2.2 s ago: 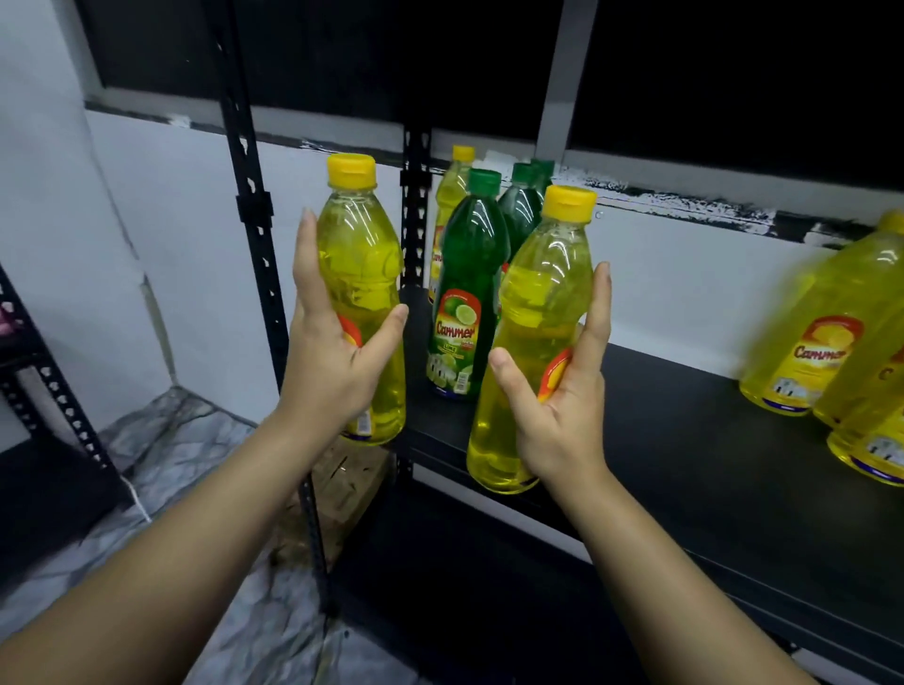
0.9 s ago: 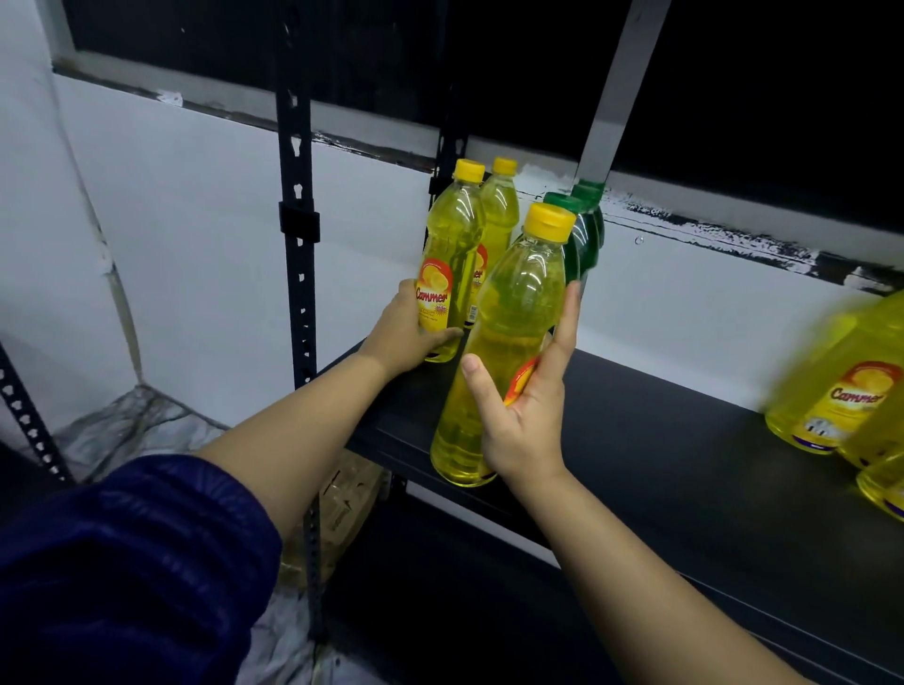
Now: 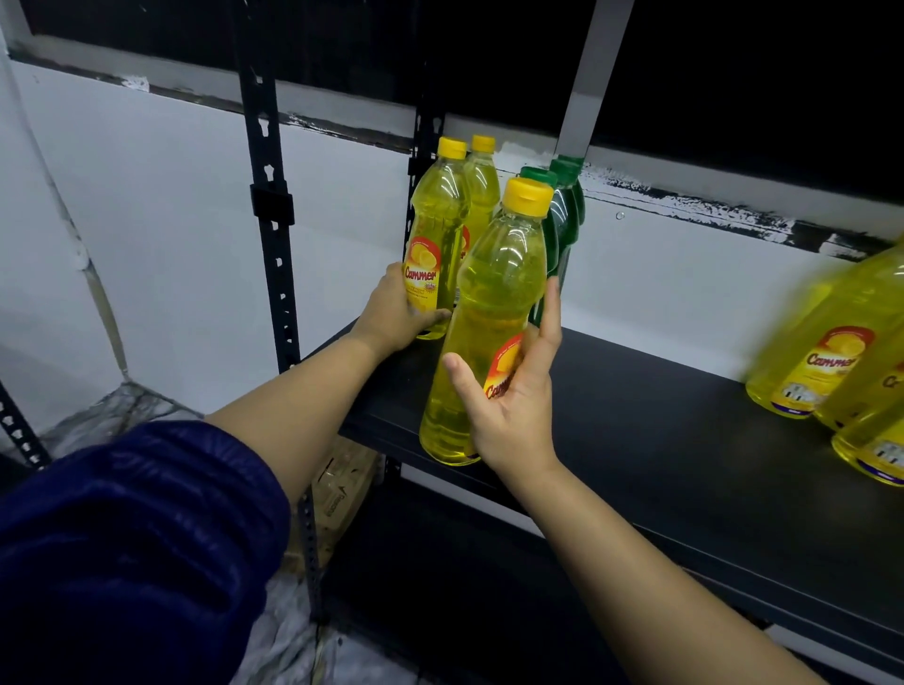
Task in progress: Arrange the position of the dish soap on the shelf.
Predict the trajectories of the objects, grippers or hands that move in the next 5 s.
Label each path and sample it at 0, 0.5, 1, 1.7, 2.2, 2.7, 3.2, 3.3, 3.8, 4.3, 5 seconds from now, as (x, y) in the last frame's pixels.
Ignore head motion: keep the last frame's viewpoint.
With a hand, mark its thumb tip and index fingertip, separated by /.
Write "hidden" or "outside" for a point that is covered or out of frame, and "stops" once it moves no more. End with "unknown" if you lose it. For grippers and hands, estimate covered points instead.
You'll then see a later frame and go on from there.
yellow dish soap bottle: (487, 322) (500, 338) (497, 320) (390, 272) (397, 269) (417, 281) stops
yellow dish soap bottle: (833, 336) (833, 336) (833, 336) (833, 336) (833, 336) (833, 336) (833, 336) (833, 336) (833, 336) (869, 319) (819, 309)
yellow dish soap bottle: (876, 441) (876, 441) (876, 441) (876, 441) (876, 441) (876, 441) (876, 441) (876, 441) (876, 441) outside outside
left hand: (447, 313)/(415, 274) (466, 392)/(444, 326) (539, 363)/(429, 280) (419, 298)/(346, 235) (431, 313)/(364, 270) (471, 425)/(392, 366) (679, 461)/(619, 385) (715, 450)/(656, 375) (876, 381)/(830, 300) (894, 345)/(863, 267) (803, 349)/(771, 254)
right hand: (450, 347)/(554, 278) (465, 405)/(538, 319) (534, 408)/(554, 347) (519, 408)/(544, 381) (513, 405)/(543, 377) (537, 420)/(567, 372) (712, 432)/(753, 383) (763, 426)/(813, 385) outside (902, 391)/outside (847, 365)/outside

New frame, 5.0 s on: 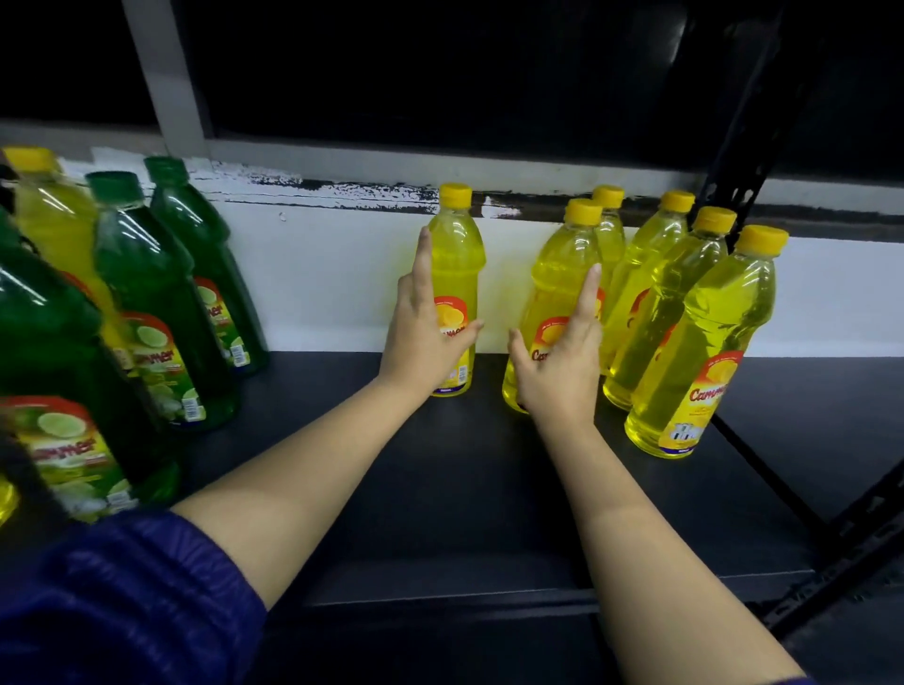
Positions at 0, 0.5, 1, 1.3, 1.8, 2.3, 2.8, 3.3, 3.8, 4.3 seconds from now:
yellow dish soap bottle: (451, 290) (373, 287) (365, 269) (358, 268) (378, 266) stops
yellow dish soap bottle: (557, 304) (487, 303) (465, 293) (464, 292) (443, 301) (381, 316) (359, 310) (350, 312) (360, 309) (360, 309)
left hand: (481, 321)/(417, 235) (404, 319)/(327, 238) (397, 297)/(325, 238) (393, 304)/(320, 244) (360, 335)/(305, 285) (350, 394)/(328, 336) (350, 395)/(343, 348) (344, 401)/(326, 346) (412, 455)/(351, 367) (569, 379)/(535, 308)
right hand: (515, 327)/(608, 268) (450, 330)/(526, 268) (428, 321)/(501, 261) (426, 320)/(496, 262) (403, 328)/(480, 268) (363, 378)/(394, 324) (416, 414)/(433, 374) (418, 412)/(439, 361) (470, 391)/(512, 320) (677, 375)/(758, 318)

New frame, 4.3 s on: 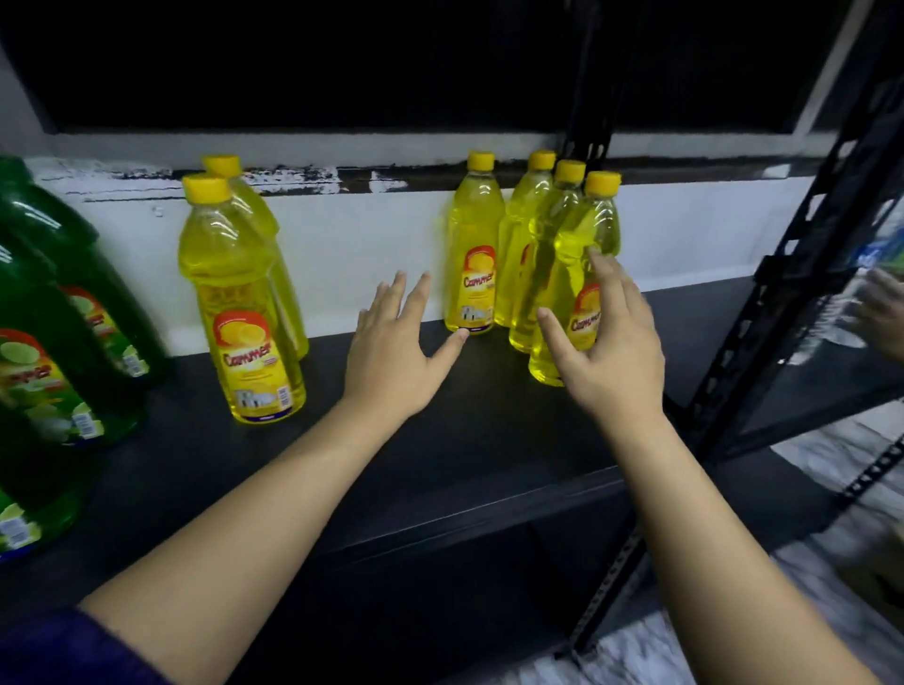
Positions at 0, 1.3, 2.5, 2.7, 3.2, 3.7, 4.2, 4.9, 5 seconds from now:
yellow dish soap bottle: (475, 244) (471, 245) (219, 369) stops
yellow dish soap bottle: (578, 278) (579, 278) (415, 316) (413, 315) (413, 309) (420, 274) (404, 250) stops
left hand: (462, 327)/(424, 269) (499, 271)/(431, 228) (285, 409)/(165, 361) (286, 412)/(175, 369) (360, 520)/(308, 448) (447, 450)/(397, 409) (450, 432)/(400, 390) (453, 423)/(404, 382) (455, 423)/(406, 382)
right hand: (545, 306)/(600, 248) (542, 306)/(608, 269) (381, 345)/(453, 292) (378, 343)/(449, 291) (405, 373)/(444, 288) (413, 326)/(449, 260) (396, 300)/(428, 243) (408, 299)/(436, 250) (409, 298)/(437, 249)

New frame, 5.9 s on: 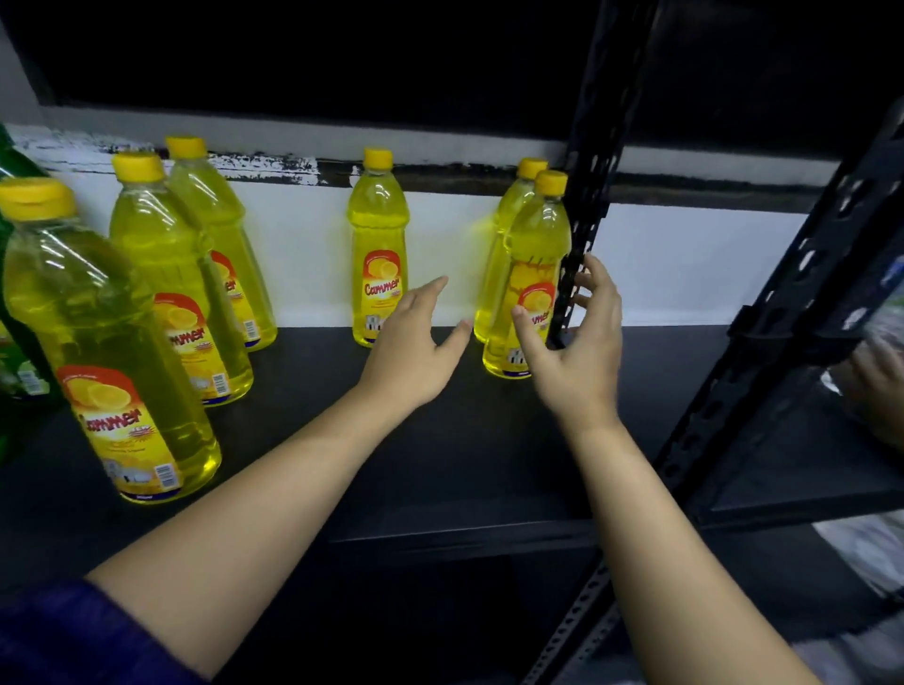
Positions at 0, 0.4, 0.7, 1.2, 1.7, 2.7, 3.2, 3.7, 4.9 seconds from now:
yellow dish soap bottle: (501, 247) (501, 247) (501, 247) (512, 250) (522, 244) (387, 285) (349, 283) (349, 282) (220, 320)
yellow dish soap bottle: (530, 275) (529, 275) (532, 274) (552, 280) (566, 276) (518, 289) (458, 294) (458, 294) (402, 338)
left hand: (468, 316)/(443, 273) (480, 290)/(462, 256) (496, 279)/(476, 248) (513, 257)/(499, 241) (531, 252)/(498, 187) (421, 282)/(350, 211) (389, 301)/(330, 236) (386, 297)/(335, 233) (308, 440)/(305, 382)
right hand: (522, 306)/(590, 260) (496, 291)/(570, 254) (507, 306)/(560, 266) (513, 317)/(572, 283) (529, 309)/(612, 265) (474, 328)/(562, 269) (412, 336)/(488, 266) (413, 335)/(487, 267) (353, 404)/(445, 313)

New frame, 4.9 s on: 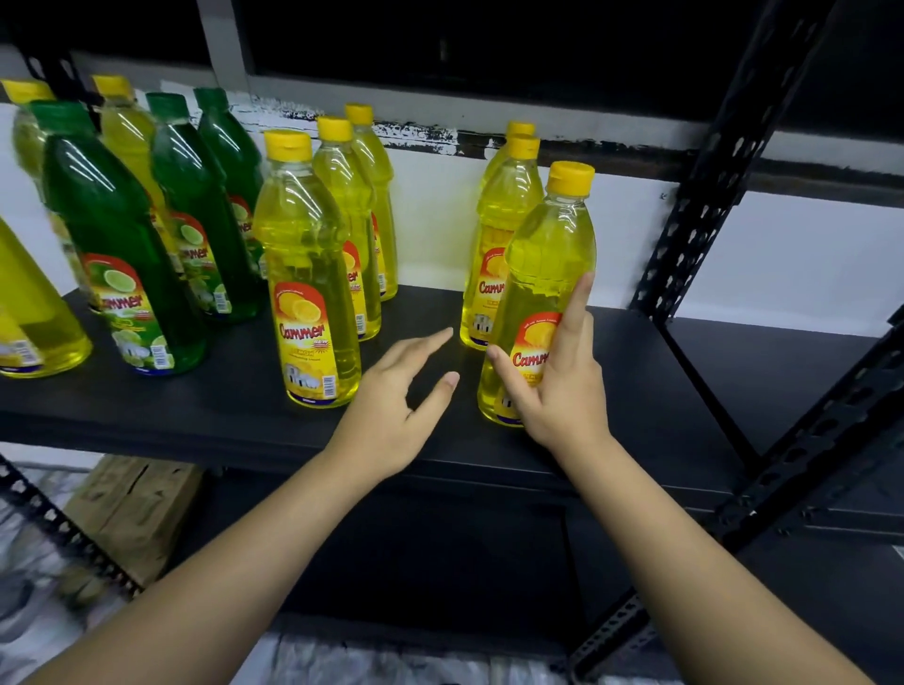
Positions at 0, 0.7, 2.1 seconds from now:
yellow dish soap bottle: (541, 294) (505, 296) (506, 297)
left hand: (450, 371)/(449, 323) (437, 403)/(429, 368) (437, 382)/(412, 330)
right hand: (493, 345)/(595, 271) (473, 374)/(547, 289) (563, 391)/(570, 344)

